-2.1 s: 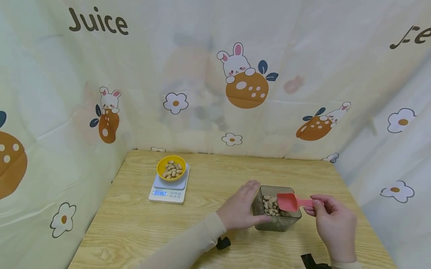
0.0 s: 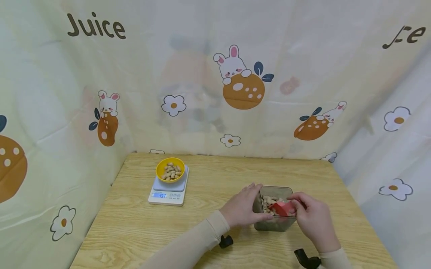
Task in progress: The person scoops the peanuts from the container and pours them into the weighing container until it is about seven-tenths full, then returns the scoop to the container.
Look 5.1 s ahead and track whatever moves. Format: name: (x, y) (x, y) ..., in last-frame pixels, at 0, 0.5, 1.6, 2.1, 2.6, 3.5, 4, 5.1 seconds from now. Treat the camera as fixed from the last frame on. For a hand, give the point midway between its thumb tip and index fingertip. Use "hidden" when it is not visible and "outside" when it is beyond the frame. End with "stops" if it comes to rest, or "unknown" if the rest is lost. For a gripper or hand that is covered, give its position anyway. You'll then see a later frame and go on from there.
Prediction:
pink plastic scoop: (284, 208) (285, 206) (281, 207) (281, 204) (278, 205) (276, 199) (276, 201) (287, 198)
scoopful of peanuts: hidden hidden hidden (270, 207) (269, 207) (268, 200) (269, 203) (273, 197)
right hand: (294, 196) (305, 193) (300, 194) (303, 193) (291, 194) (297, 190) (296, 189) (310, 193)

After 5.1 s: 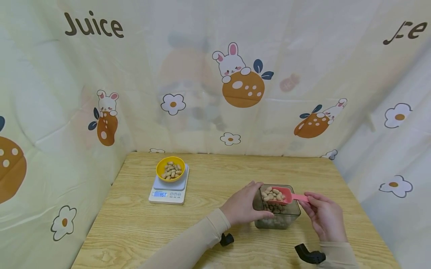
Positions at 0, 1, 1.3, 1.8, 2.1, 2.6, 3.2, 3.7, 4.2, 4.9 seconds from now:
pink plastic scoop: (287, 196) (287, 186) (279, 182) (261, 173) (249, 169) (231, 163) (207, 162) (197, 160) (185, 159) (184, 156)
scoopful of peanuts: (273, 195) (273, 185) (266, 180) (249, 172) (237, 168) (219, 163) (198, 163) (188, 162) (177, 163) (170, 168)
left hand: (274, 195) (267, 190) (255, 185) (230, 175) (216, 173) (198, 168) (181, 165) (176, 167) stops
right hand: (311, 191) (311, 182) (303, 177) (285, 167) (273, 163) (253, 157) (230, 156) (219, 153) (204, 149) (198, 149)

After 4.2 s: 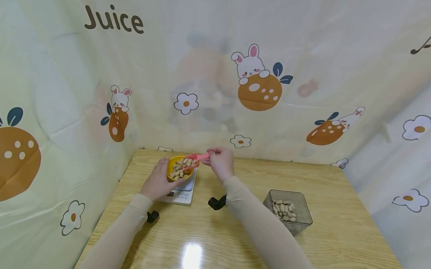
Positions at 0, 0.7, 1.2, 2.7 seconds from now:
pink plastic scoop: (195, 160) (194, 157) (198, 162) (285, 190)
scoopful of peanuts: (187, 163) (179, 168) stops
left hand: (185, 167) (185, 167) (187, 167) (212, 185)
right hand: (215, 150) (209, 150) (216, 155) (312, 187)

